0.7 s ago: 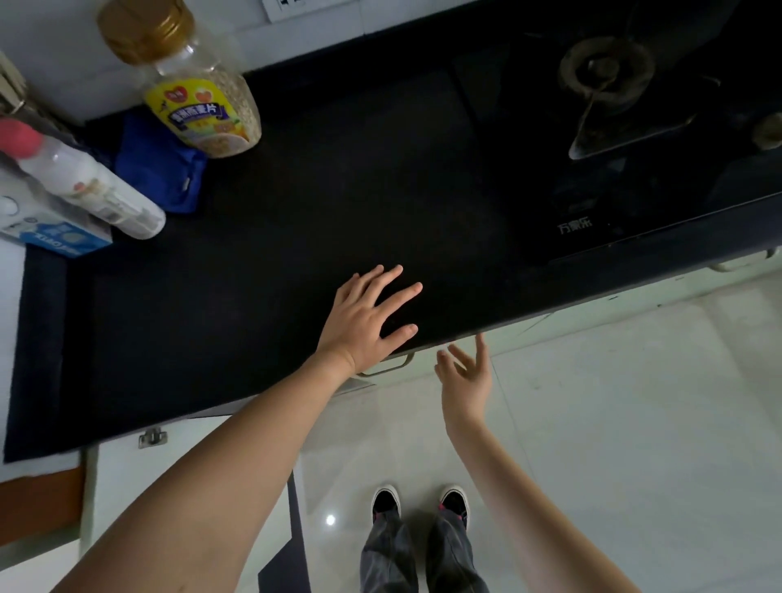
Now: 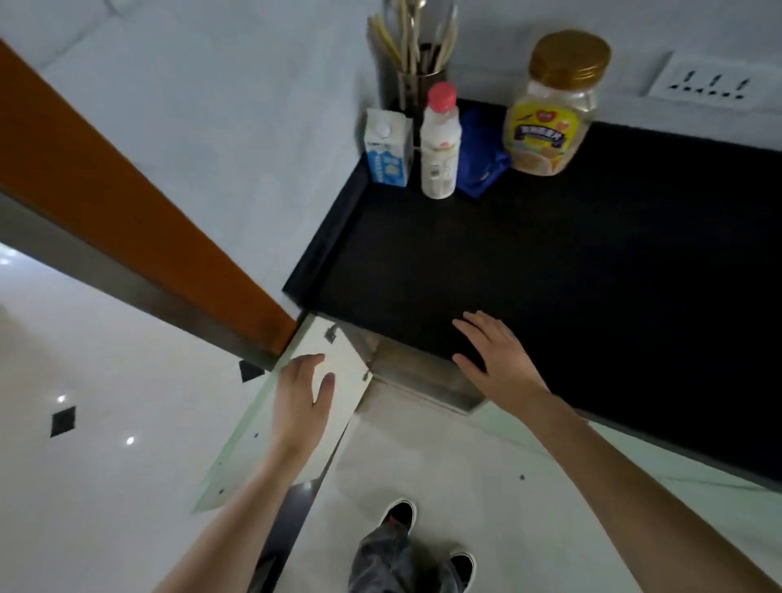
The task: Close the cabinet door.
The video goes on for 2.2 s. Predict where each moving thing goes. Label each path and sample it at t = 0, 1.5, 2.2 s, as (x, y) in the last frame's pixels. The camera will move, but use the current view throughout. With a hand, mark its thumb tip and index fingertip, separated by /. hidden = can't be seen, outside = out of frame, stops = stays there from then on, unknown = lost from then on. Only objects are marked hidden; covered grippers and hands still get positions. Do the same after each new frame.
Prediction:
pale green cabinet door: (271, 428) (415, 375) (417, 366)
left hand: (328, 373)/(322, 355) (412, 372)/(391, 358) (410, 362)/(400, 343)

